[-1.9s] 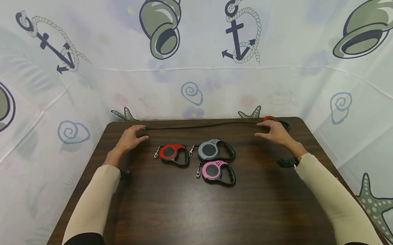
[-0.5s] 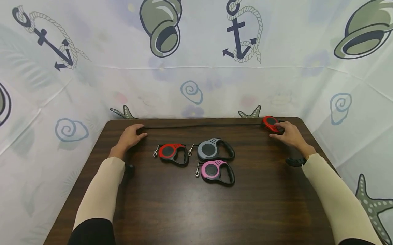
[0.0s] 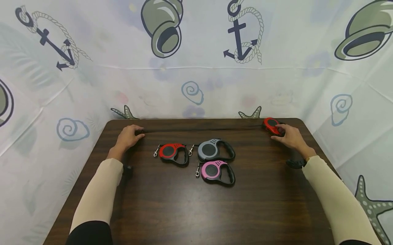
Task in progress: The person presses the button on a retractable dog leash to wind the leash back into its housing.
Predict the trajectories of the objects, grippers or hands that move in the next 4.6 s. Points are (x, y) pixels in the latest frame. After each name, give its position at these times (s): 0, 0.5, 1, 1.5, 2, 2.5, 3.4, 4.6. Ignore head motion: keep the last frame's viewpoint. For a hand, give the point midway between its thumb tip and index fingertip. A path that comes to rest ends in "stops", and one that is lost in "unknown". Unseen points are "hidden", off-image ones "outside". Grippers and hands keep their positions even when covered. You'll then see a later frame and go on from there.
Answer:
red retractable dog leash: (274, 127) (275, 129) (276, 130) (277, 130) (277, 129) (279, 128) (285, 134) (293, 139)
left hand: (139, 132) (138, 135) (138, 137) (138, 138) (137, 138) (134, 137) (132, 138) (128, 141)
right hand: (268, 132) (270, 133) (271, 134) (272, 133) (273, 131) (273, 127) (281, 128) unknown

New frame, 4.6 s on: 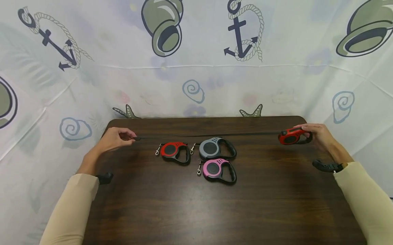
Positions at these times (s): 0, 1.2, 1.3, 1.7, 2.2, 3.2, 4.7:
red retractable dog leash: (294, 136) (288, 137) (287, 137) (283, 137) (278, 137) (267, 137) (255, 139)
left hand: (130, 140) (134, 139) (134, 139) (136, 140) (139, 139) (146, 141) (160, 142)

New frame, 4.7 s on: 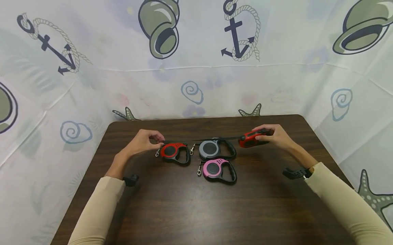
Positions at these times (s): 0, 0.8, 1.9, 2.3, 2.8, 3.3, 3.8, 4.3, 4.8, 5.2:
red retractable dog leash: (254, 138) (244, 140) (233, 142) (229, 143) (224, 144) (220, 146) (216, 148) (216, 148) (214, 147) (210, 149)
left hand: (159, 143) (167, 144) (177, 146) (181, 147) (183, 148) (187, 149) (190, 150) (193, 151) (195, 150) (191, 152)
right hand: (250, 134) (241, 137) (230, 139) (226, 140) (221, 141) (217, 143) (213, 144) (213, 144) (212, 142) (206, 144)

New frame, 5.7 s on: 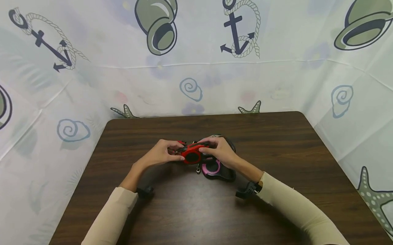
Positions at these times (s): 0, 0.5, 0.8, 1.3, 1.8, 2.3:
red retractable dog leash: (196, 153) (182, 162) (176, 168) (174, 172) (174, 173) (174, 175)
left hand: (179, 154) (165, 164) (160, 168) (157, 171) stops
right hand: (193, 147) (180, 155) (176, 161) (177, 162) (178, 164) (178, 166)

